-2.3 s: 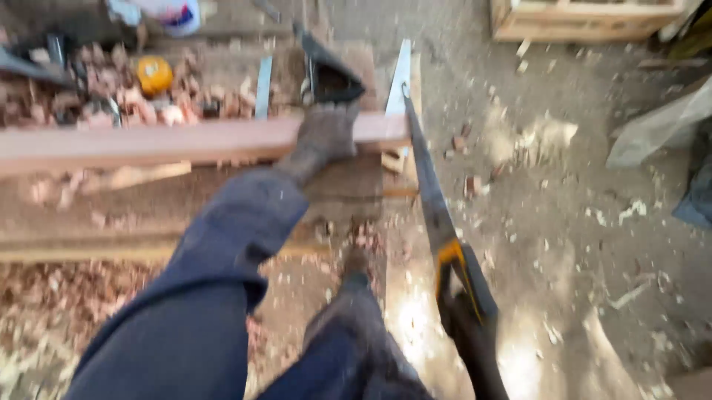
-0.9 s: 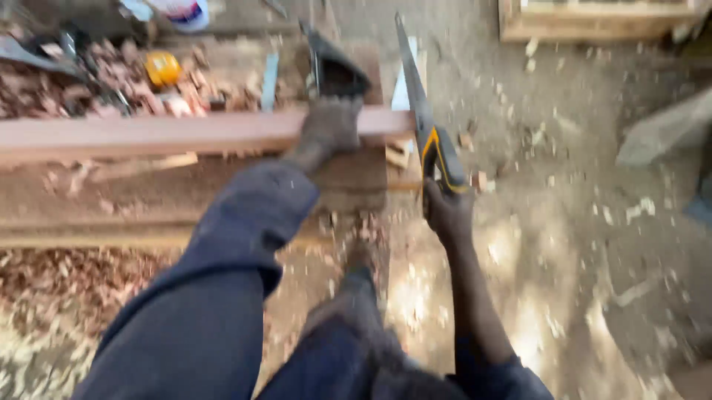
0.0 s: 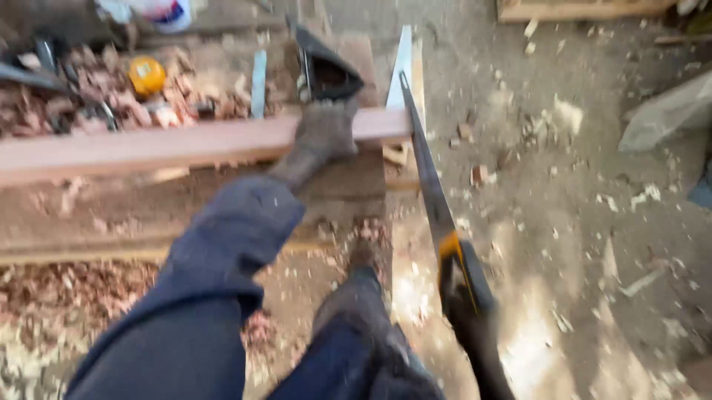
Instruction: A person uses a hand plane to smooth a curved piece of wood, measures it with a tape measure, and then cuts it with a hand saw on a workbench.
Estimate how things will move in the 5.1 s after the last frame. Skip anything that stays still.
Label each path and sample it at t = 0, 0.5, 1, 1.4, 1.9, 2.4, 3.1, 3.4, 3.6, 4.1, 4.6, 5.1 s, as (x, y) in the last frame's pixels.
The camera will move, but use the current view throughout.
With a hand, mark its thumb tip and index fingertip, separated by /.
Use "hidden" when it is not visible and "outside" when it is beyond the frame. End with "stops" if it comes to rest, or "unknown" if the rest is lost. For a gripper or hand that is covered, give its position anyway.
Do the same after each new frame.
long curved piece of reddish wood: (195, 143) (197, 145) (194, 145) (192, 153) (181, 131) (190, 160) (189, 156) (194, 131) (193, 132) (198, 145) (199, 126) (201, 131)
hand saw with yellow and black handle: (442, 217) (444, 257) (443, 243) (419, 113) (414, 81) (424, 159) (411, 108) (442, 248) (418, 115) (428, 228) (441, 259) (433, 258)
right hand: (446, 290)/(450, 288) (446, 306)/(449, 321) (449, 296)/(451, 313) (419, 160)/(421, 173) (418, 145)/(421, 152) (436, 221)/(437, 231) (419, 152)/(421, 156) (436, 297)/(447, 316) (424, 180)/(429, 182) (427, 253)/(431, 248) (454, 309)/(454, 306) (438, 305)/(439, 297)

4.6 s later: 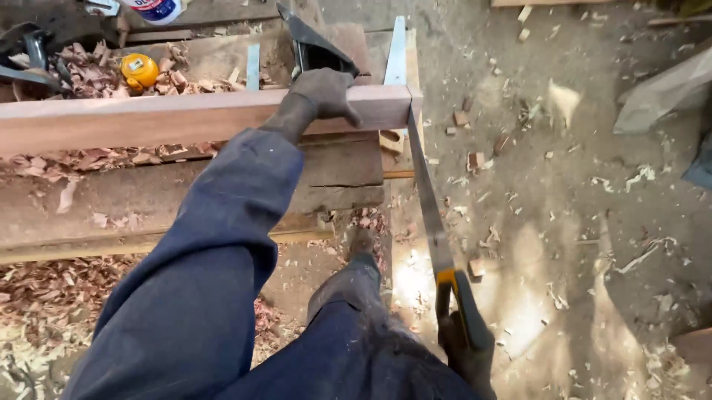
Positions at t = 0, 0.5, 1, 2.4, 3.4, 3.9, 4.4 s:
long curved piece of reddish wood: (195, 119) (197, 124) (172, 122) (183, 157) (197, 153) (188, 150) (196, 145)
hand saw with yellow and black handle: (438, 244) (431, 244) (414, 110) (414, 120) (428, 151) (442, 233) (451, 263)
left hand: (359, 130)/(347, 96) (361, 130)/(345, 95) (328, 124)/(314, 96) (284, 178)/(269, 134) (321, 158)/(305, 117) stops
right hand: (452, 292)/(452, 289) (436, 288)/(437, 281) (414, 178)/(415, 197) (421, 141)/(423, 167) (441, 201)/(444, 205) (448, 274)/(452, 289) (457, 318)/(462, 337)

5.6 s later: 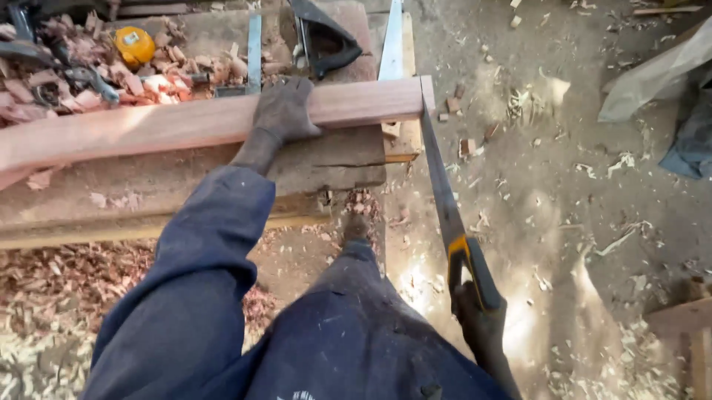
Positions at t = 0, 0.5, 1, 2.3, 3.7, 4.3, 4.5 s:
long curved piece of reddish wood: (200, 122) (203, 125) (210, 134) (206, 125) (177, 124) (210, 130) (205, 121)
hand saw with yellow and black handle: (451, 220) (446, 229) (442, 213) (441, 272) outside stops
black metal hand plane: (324, 39) (324, 39) (324, 39) (324, 39) (343, 10) (438, 169) (437, 92)
right hand: (452, 262)/(453, 279) (454, 276)/(454, 298) (447, 251)/(449, 262) (443, 294)/(455, 295) (365, 30)/(363, 22) (449, 167)/(450, 158) (447, 114)/(450, 112)

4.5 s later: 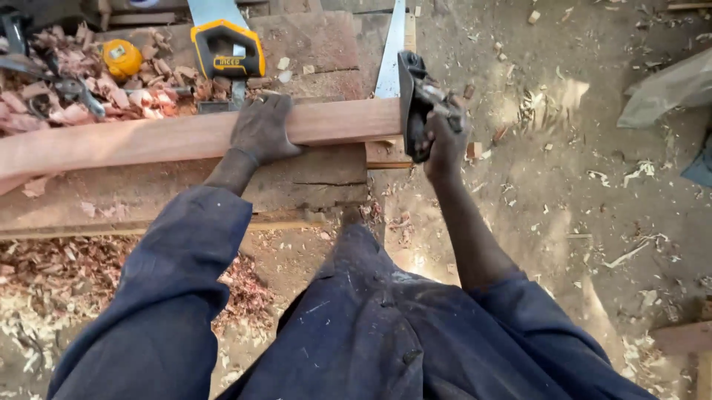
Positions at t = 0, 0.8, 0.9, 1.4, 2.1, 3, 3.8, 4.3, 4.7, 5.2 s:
long curved piece of reddish wood: (187, 138) (183, 137) (182, 136) (184, 139) (181, 133) (188, 140) (186, 130) (175, 133) (162, 138) (119, 144)
black metal hand plane: (423, 106) (417, 117) (416, 101) (416, 135) (413, 118) (416, 130) (423, 172) (449, 152) (464, 235) (458, 226)
left hand: (299, 150)/(286, 112) (299, 151)/(287, 111) (298, 151)/(287, 110) (299, 149)/(288, 110) (297, 150)/(287, 107) (299, 149)/(287, 106) (296, 146)/(287, 106) (381, 155)/(379, 106) (387, 111)/(398, 90) (368, 125)/(378, 86)
right hand: (433, 129)/(437, 126) (434, 142)/(440, 130) (435, 138)/(440, 131) (431, 159)/(438, 146) (424, 138)/(431, 142) (432, 147)/(440, 171) (436, 188)/(444, 207) (461, 162)/(466, 183) (472, 238)/(478, 234) (469, 229)/(478, 217)

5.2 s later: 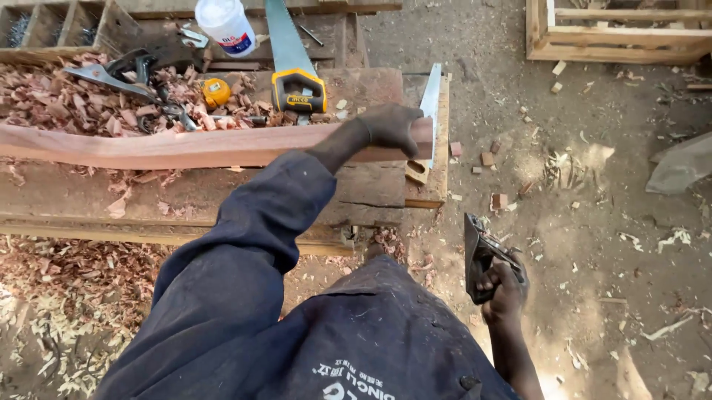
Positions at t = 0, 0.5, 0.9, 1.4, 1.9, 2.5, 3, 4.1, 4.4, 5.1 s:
long curved piece of reddish wood: (211, 149) (223, 150) (232, 154) (237, 148) (238, 151) (239, 150) (242, 153) (253, 145) (254, 142) (250, 148)
black metal hand plane: (485, 257) (482, 200) (447, 180) (449, 187) (447, 164) (447, 150) (448, 178) (446, 148) (447, 189) (453, 143)
left hand: (411, 157)/(422, 128) (418, 173)/(419, 145) (422, 162)/(419, 134) (423, 156)/(417, 137) (422, 155)/(415, 137) (425, 156)/(415, 137) (423, 154)/(415, 139) (425, 152)/(418, 133) (422, 155)/(417, 133) (422, 161)/(417, 136)
right hand: (496, 259)/(505, 250) (501, 210)/(501, 223) (459, 194)/(466, 193) (455, 196)/(466, 180) (453, 183)/(460, 196) (455, 170)/(460, 162) (456, 184)/(459, 195) (463, 169)/(470, 183) (457, 205)/(466, 222) (467, 162)/(474, 176)

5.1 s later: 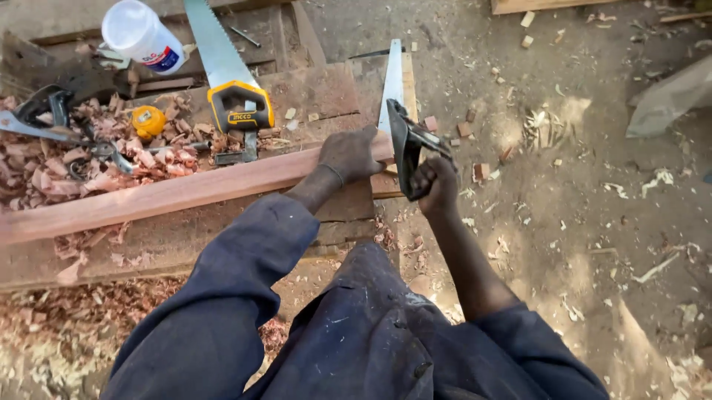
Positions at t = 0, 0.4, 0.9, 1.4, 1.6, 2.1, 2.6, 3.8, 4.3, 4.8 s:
long curved piece of reddish wood: (189, 193) (169, 187) (151, 221) (159, 213) (159, 209) (162, 210) (173, 202) (185, 199) (184, 204) (185, 206)
black metal hand plane: (412, 148) (439, 213) (434, 239) (389, 212) (390, 200) (389, 183) (384, 163) (391, 211) (393, 210) (389, 196)
left hand: (383, 170)/(373, 143) (378, 161)/(367, 131) (356, 210)/(350, 180) (343, 189)/(329, 144) stops
right hand: (430, 167)/(439, 180) (447, 216)/(454, 219) (443, 245)/(450, 243) (403, 231)/(412, 212) (401, 213)/(408, 196) (408, 196)/(413, 182) (400, 182)/(402, 176) (397, 214)/(400, 210) (398, 210)/(405, 199) (397, 201)/(405, 195)

